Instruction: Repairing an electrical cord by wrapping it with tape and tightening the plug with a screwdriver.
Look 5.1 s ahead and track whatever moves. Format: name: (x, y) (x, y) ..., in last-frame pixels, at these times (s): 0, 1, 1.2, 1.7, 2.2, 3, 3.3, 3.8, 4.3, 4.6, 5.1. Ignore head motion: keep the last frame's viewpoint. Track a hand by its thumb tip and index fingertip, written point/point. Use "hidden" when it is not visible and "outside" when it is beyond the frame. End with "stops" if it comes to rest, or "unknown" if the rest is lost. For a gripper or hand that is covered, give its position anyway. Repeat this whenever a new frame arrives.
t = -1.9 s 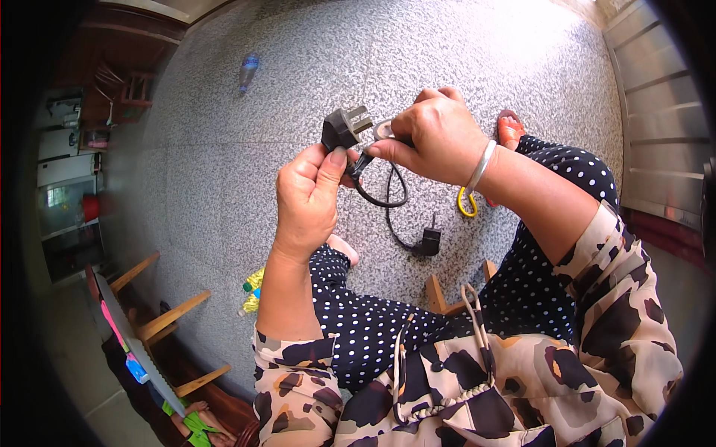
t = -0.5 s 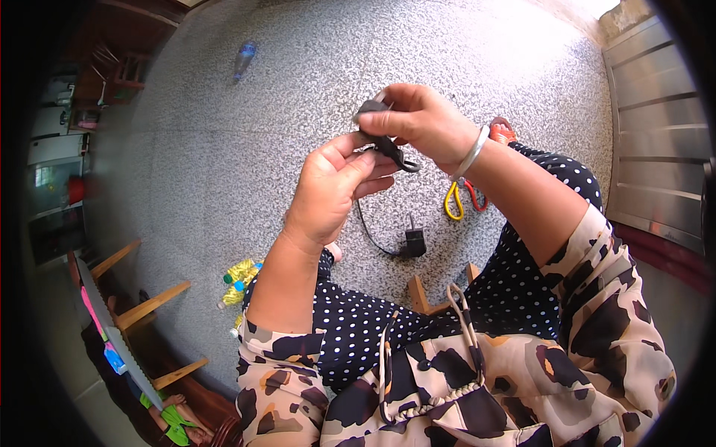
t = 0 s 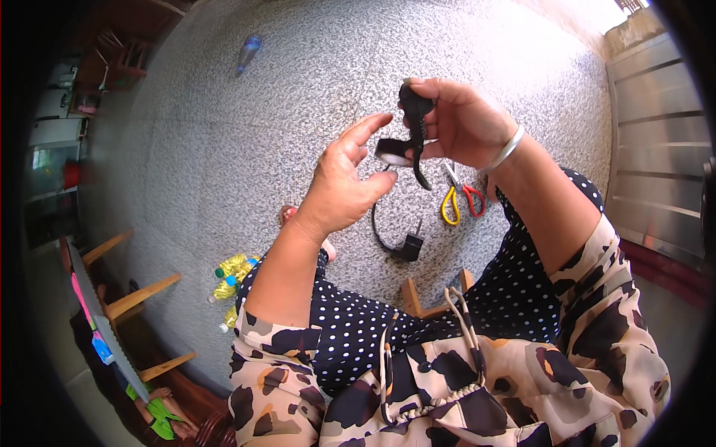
black power cord with plugs: (423, 181) (418, 198) (416, 196) (423, 194) (424, 195) (422, 195) (421, 195) (420, 193) (418, 190) (415, 190) (414, 178)
roll of black electrical tape: (393, 152) (363, 207) (362, 207) (350, 195) (360, 211) (358, 189) (350, 190) (338, 189) (350, 185) (344, 172) (330, 160)
left hand: (393, 168)/(388, 119) (384, 173)/(390, 171) (378, 173)/(386, 168) (368, 178)/(376, 172) (377, 165)/(385, 186) (379, 176)/(381, 181) (367, 171)/(374, 170) (357, 184)/(369, 170) (358, 191)/(359, 150) (358, 182)/(350, 152) (351, 171)/(349, 136)
right hand: (416, 82)/(405, 100) (406, 104)/(398, 122) (403, 104)/(395, 120) (404, 105)/(398, 124) (405, 103)/(396, 120) (400, 105)/(397, 130) (396, 103)/(397, 131) (395, 105)/(394, 131) (393, 104)/(388, 127) (392, 102)/(386, 127) (404, 99)/(394, 111)

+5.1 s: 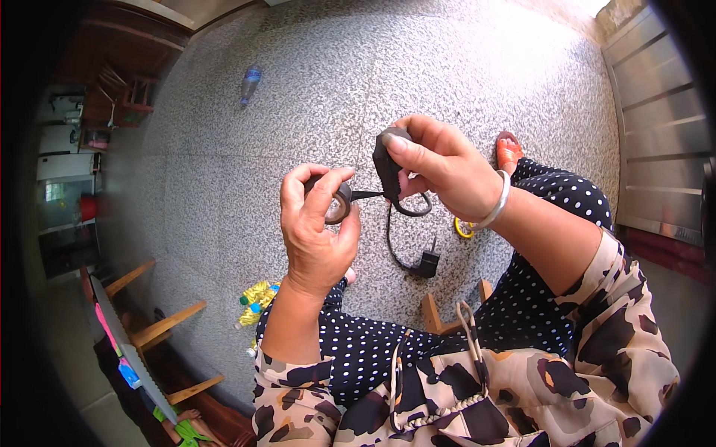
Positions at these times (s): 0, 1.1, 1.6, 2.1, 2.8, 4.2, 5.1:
black power cord with plugs: (411, 213) (401, 203) (403, 204) (393, 194) (404, 189) (403, 183) (423, 213)
roll of black electrical tape: (331, 201) (347, 227) (347, 232) (352, 223) (389, 222) (356, 220) (366, 215)
left hand: (354, 207)/(346, 177) (367, 240)/(369, 211) (373, 247)/(372, 219) (379, 226)/(369, 199) (406, 216)/(393, 177) (354, 214)/(363, 152) (355, 204)/(371, 157)
right hand: (391, 139)/(386, 148) (390, 130)/(385, 134) (391, 128)/(386, 139) (391, 134)/(393, 122) (381, 128)/(399, 116) (361, 127)/(348, 127) (354, 142)/(363, 140)

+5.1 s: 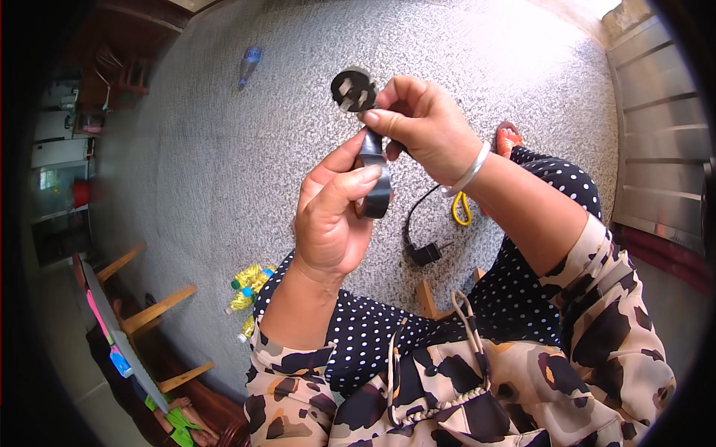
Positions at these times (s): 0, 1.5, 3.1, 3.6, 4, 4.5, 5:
black power cord with plugs: (431, 190) (298, 319) outside outside outside outside hidden
roll of black electrical tape: (374, 188) (222, 312) outside outside outside outside hidden
left hand: (363, 175)/(379, 131) (182, 305)/(172, 229) unknown
right hand: (363, 113)/(372, 114) (160, 192)/(177, 138) unknown

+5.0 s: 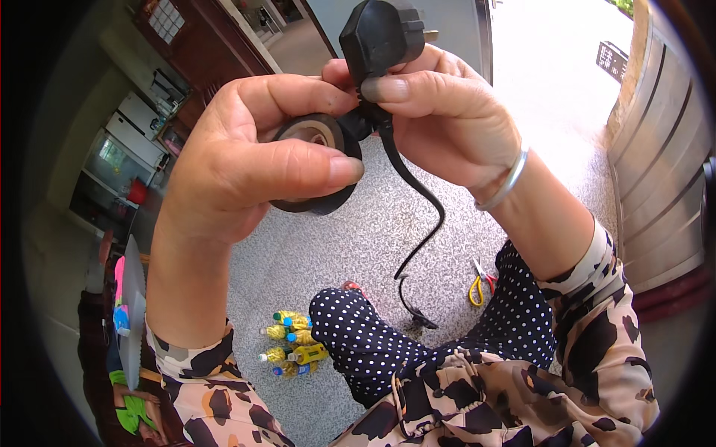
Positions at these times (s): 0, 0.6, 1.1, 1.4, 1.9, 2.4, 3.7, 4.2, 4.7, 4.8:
black power cord with plugs: (441, 212) (468, 218) (441, 216) (413, 215) (350, 229) (333, 254) (371, 235) (334, 239) (299, 283) (317, 274)
roll of black electrical tape: (314, 160) (316, 176) (338, 173) (274, 115) (213, 137) (221, 143) (230, 178) (229, 204) (223, 207) (242, 210)
left hand: (330, 172)/(350, 110) (347, 197)/(348, 164) (377, 191)/(365, 154) (313, 130)/(315, 86) (230, 124)/(257, 80) (252, 129)/(273, 90) (234, 131)/(260, 127) (248, 155)/(267, 133) (255, 169)/(266, 145) (277, 180)/(283, 149)
right hand: (391, 90)/(350, 64) (379, 145)/(358, 134) (367, 137)/(361, 108) (315, 62)/(312, 13) (235, 58)/(231, 6) (227, 76)/(222, 34) (255, 94)/(246, 89) (261, 91)/(238, 87) (215, 134)/(231, 98) (232, 140)/(246, 105)

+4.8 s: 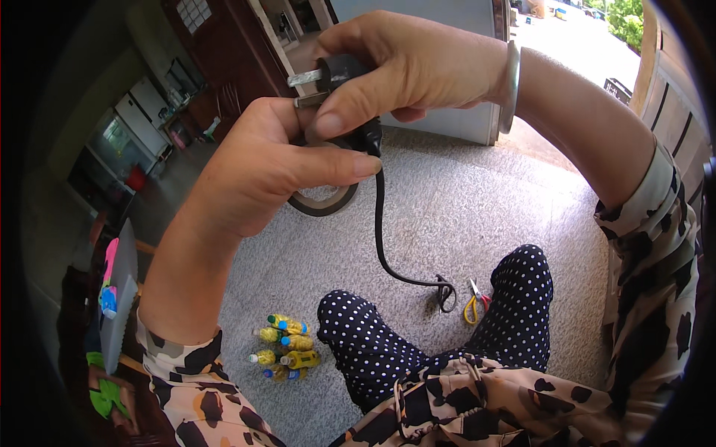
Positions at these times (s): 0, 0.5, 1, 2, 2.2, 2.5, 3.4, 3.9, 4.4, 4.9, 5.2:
black power cord with plugs: (380, 253) (372, 241) (379, 235) (393, 253) (386, 234) (396, 213) (392, 213) (422, 211) (431, 215) (428, 227) (421, 234)
roll of black electrical tape: (322, 188) (321, 170) (339, 163) (370, 196) (365, 197) (355, 181) (356, 169) (383, 188) (350, 154) (343, 164) (347, 183)
left hand: (368, 165)/(366, 143) (358, 184)/(365, 155) (364, 185)/(361, 141) (392, 162)/(380, 161) (388, 162)/(377, 157) (385, 158)/(378, 147) (379, 159)/(377, 165) (401, 179)/(399, 182) (378, 149)/(369, 155) (365, 162)/(359, 166) (365, 155)/(361, 163)
right hand: (333, 123)/(328, 98) (372, 125)/(376, 112) (371, 107)/(380, 85) (355, 116)/(364, 131) (376, 109)/(368, 124) (375, 98)/(373, 111) (367, 112)/(391, 98) (365, 134)/(374, 127) (376, 103)/(360, 81) (375, 133)/(384, 105) (372, 121)/(391, 98)

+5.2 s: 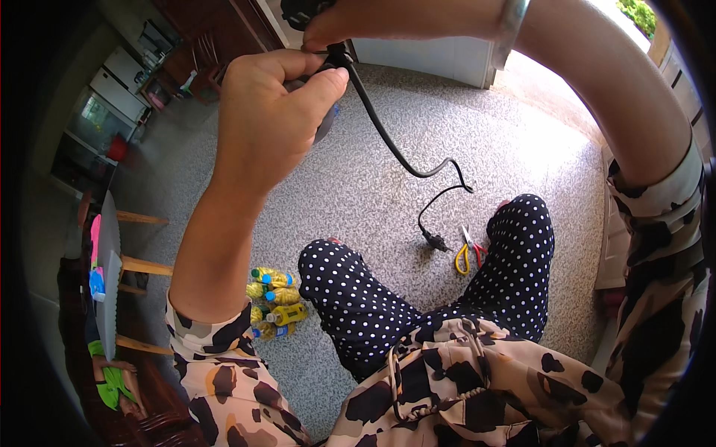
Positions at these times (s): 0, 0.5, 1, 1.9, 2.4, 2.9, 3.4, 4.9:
black power cord with plugs: (418, 174) (371, 182) (352, 184) (354, 176) (361, 178) (393, 159) (384, 153) (383, 172)
roll of black electrical tape: (318, 110) (305, 75) (298, 88) (299, 102) (307, 92) (305, 83) (273, 75) (289, 66)
left hand: (342, 71)/(337, 84) (327, 28)/(320, 41) (333, 34)/(334, 37) (327, 88)/(331, 77) (332, 89)/(340, 79) (361, 67)/(347, 72) (332, 58)/(319, 71) (323, 2)/(314, 17)
right hand: (351, 23)/outside (287, 2)/outside outside (310, 13)/(340, 10) (325, 30)/(354, 18) (272, 36)/(295, 18) outside outside

